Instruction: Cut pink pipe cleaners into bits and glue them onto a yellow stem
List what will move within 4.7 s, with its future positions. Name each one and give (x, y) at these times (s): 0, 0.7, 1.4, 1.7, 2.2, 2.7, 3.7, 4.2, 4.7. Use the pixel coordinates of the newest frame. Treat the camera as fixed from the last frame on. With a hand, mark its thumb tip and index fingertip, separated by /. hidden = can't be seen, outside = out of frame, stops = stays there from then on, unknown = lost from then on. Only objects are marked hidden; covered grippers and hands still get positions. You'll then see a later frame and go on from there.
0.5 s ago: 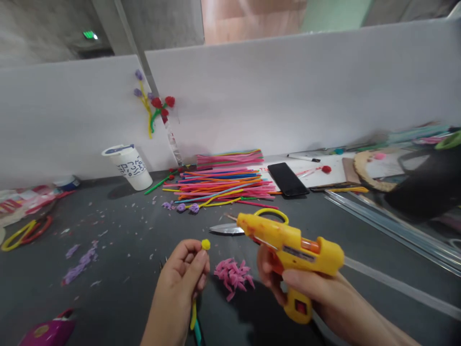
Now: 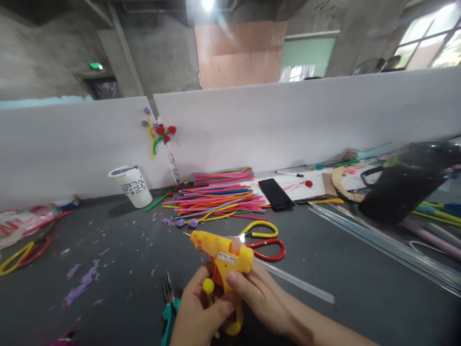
yellow hot glue gun: (225, 259) (215, 259) (217, 258) (227, 261) (262, 234) (249, 251) (271, 268) stops
yellow pipe cleaner stem with coiled tip: (208, 286) (205, 295) (207, 291) (209, 285) (193, 255) (220, 274) (207, 265) stops
pile of pink pipe cleaner bits: (235, 284) (235, 284) (235, 284) (235, 284) (235, 284) (229, 267) (218, 257) stops
left hand: (238, 289)/(230, 266) (235, 283)/(222, 267) (237, 281)/(226, 265) (239, 285)/(234, 269) (204, 254)/(210, 269) (232, 275)/(236, 289) (209, 269)/(206, 269) (208, 271)/(208, 274) (209, 271)/(208, 274)
right hand: (230, 269)/(219, 255) (248, 245)/(251, 269) (246, 244)/(249, 272) (225, 273)/(220, 264) (252, 233)/(247, 248) (240, 267)/(242, 276) (256, 286)/(250, 288) (256, 293)/(270, 313) (254, 284)/(279, 316)

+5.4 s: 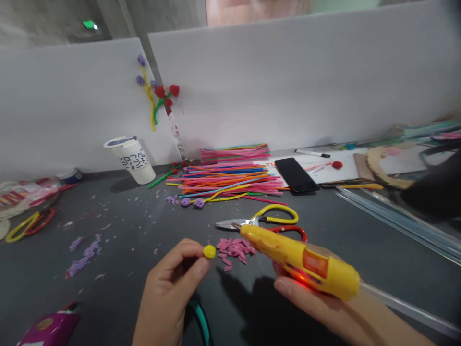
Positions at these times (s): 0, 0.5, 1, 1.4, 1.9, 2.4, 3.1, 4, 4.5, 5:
yellow hot glue gun: (303, 263) (228, 321) (239, 332) stops
yellow pipe cleaner stem with coiled tip: (209, 252) (194, 235) (211, 246) (224, 262) (222, 265) (235, 277) (236, 283) hidden hidden (234, 304)
small pink pipe cleaner bit: hidden hidden hidden (239, 272) (241, 273) (243, 287) (242, 292) (249, 305) (247, 312) (242, 312)
left hand: (208, 259)/(206, 257) (196, 239)/(195, 239) (213, 251)/(212, 251) (228, 266)/(233, 266) (227, 270)/(233, 272) (233, 285)/(237, 292) (244, 294)/(242, 298) unknown
right hand: (275, 288)/(257, 253) (258, 339)/(227, 304) (224, 269)/(229, 272) (245, 270)/(239, 264) (238, 267)/(243, 272) (247, 280)/(253, 291) (245, 281)/(251, 291) (252, 301)/(258, 311) (252, 304)/(262, 319) (250, 305)/(255, 316)

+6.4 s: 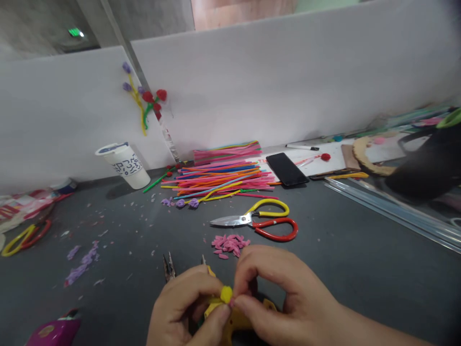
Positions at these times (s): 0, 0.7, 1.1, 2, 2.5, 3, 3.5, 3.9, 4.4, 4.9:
yellow pipe cleaner stem with coiled tip: (225, 294) (224, 288) (222, 281) (225, 290) (223, 297) (223, 290) (223, 286) (226, 277) (225, 276) (227, 280)
small pink pipe cleaner bit: (232, 302) (228, 296) (227, 288) (231, 298) (230, 300) (228, 297) (228, 290) (228, 284) (231, 277) (235, 283)
left hand: (227, 303)/(230, 308) (225, 298)/(233, 295) (224, 290)/(234, 294) (231, 296)/(238, 302) (225, 302)/(232, 306) (224, 297)/(229, 308) (225, 293)/(232, 300) (224, 286)/(236, 292) (223, 283)/(233, 285) (223, 287)/(235, 289)
right hand: (241, 298)/(245, 310) (238, 291)/(239, 301) (242, 280)/(241, 291) (242, 290)/(242, 302) (241, 288)/(244, 303) (236, 289)/(239, 299) (238, 284)/(237, 292) (239, 279)/(240, 289) (243, 281)/(235, 278) (242, 284)/(236, 284)

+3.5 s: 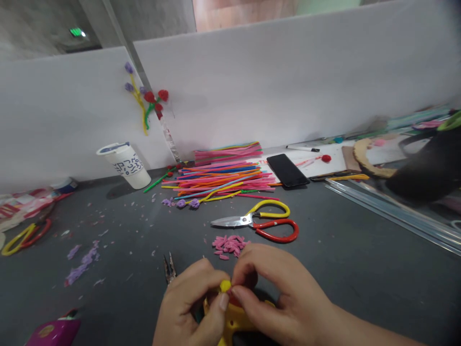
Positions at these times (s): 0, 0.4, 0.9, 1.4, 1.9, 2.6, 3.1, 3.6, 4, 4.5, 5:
yellow pipe cleaner stem with coiled tip: (225, 286) (228, 278) (226, 277) (229, 281) (228, 279) (228, 277) (226, 274) (227, 278) (227, 285) (226, 284) (223, 289)
small pink pipe cleaner bit: (230, 291) (230, 284) (233, 278) (237, 284) (236, 282) (235, 277) (225, 278) (230, 285) (232, 290) (230, 290) (227, 295)
left hand: (227, 294)/(233, 301) (226, 287)/(238, 293) (224, 284)/(235, 286) (224, 288)/(237, 290) (223, 286)/(238, 288) (226, 285)/(236, 289) (229, 276)/(233, 287) (227, 286)/(232, 294) (229, 295)/(234, 301) (229, 296)/(233, 300) (225, 295)/(229, 307)
right hand: (239, 285)/(239, 292) (241, 280)/(242, 289) (245, 282)/(237, 279) (244, 285)/(238, 285) (244, 281)/(241, 284) (241, 289)/(237, 290) (232, 281)/(231, 280) (240, 272)/(241, 285) (241, 282)/(244, 294) (239, 282)/(240, 291) (237, 293)/(236, 307)

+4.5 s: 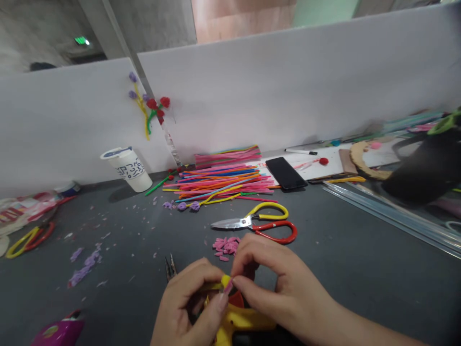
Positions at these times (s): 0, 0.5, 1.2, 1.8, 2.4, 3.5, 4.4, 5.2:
yellow hot glue gun: (232, 320) (232, 320) (232, 320) (232, 320) hidden (278, 269) (284, 280) (281, 278)
yellow pipe cleaner stem with coiled tip: (225, 282) (223, 287) (223, 286) (225, 282) (204, 259) (197, 251) stops
small pink pipe cleaner bit: (229, 287) (227, 293) (228, 291) (228, 287) (207, 261) (193, 249) stops
left hand: (228, 292)/(232, 297) (224, 293)/(228, 305) (224, 293)/(229, 303) (230, 286)/(233, 298) (207, 265)/(223, 264) (195, 250)/(202, 255) (196, 252)/(203, 259) (197, 252)/(203, 259)
right hand: (237, 280)/(239, 288) (236, 290)/(235, 303) (235, 284)/(236, 297) (238, 277)/(236, 286) unknown

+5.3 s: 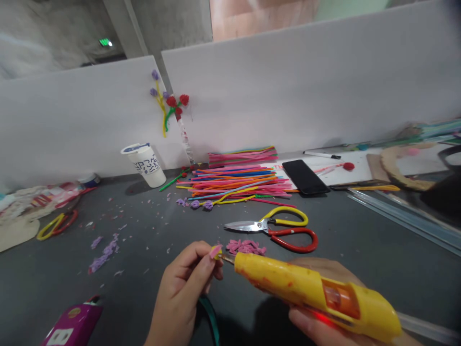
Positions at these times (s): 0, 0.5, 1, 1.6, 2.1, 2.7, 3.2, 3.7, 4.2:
yellow hot glue gun: (316, 292) (316, 292) (280, 277) (242, 325) stops
yellow pipe cleaner stem with coiled tip: (217, 254) (217, 253) (207, 245) (215, 244) (219, 247) (227, 259) (216, 257) (220, 274) (224, 287)
small pink pipe cleaner bit: (215, 252) (214, 252) (204, 241) (214, 240) (217, 243) (223, 254) (213, 251) (216, 270) (219, 282)
small pink pipe cleaner bit: hidden hidden hidden hidden (240, 268) (244, 275) (244, 271) (243, 288) (249, 302)
left hand: (218, 253)/(222, 263) (217, 253)/(223, 260) (207, 247)/(212, 253) (213, 246)/(219, 251) (220, 250)/(229, 255) (230, 260)/(237, 274) (238, 271)/(231, 270) (243, 277)/(238, 293) (245, 289)/(240, 305)
right hand: (286, 305)/(285, 329) (287, 303)/(287, 330) (276, 301)/(270, 292) (241, 263)/(241, 266) (242, 267)/(241, 269) (243, 273)/(245, 277) (250, 269)/(252, 278) (245, 284)/(250, 290) (248, 293)/(252, 298)

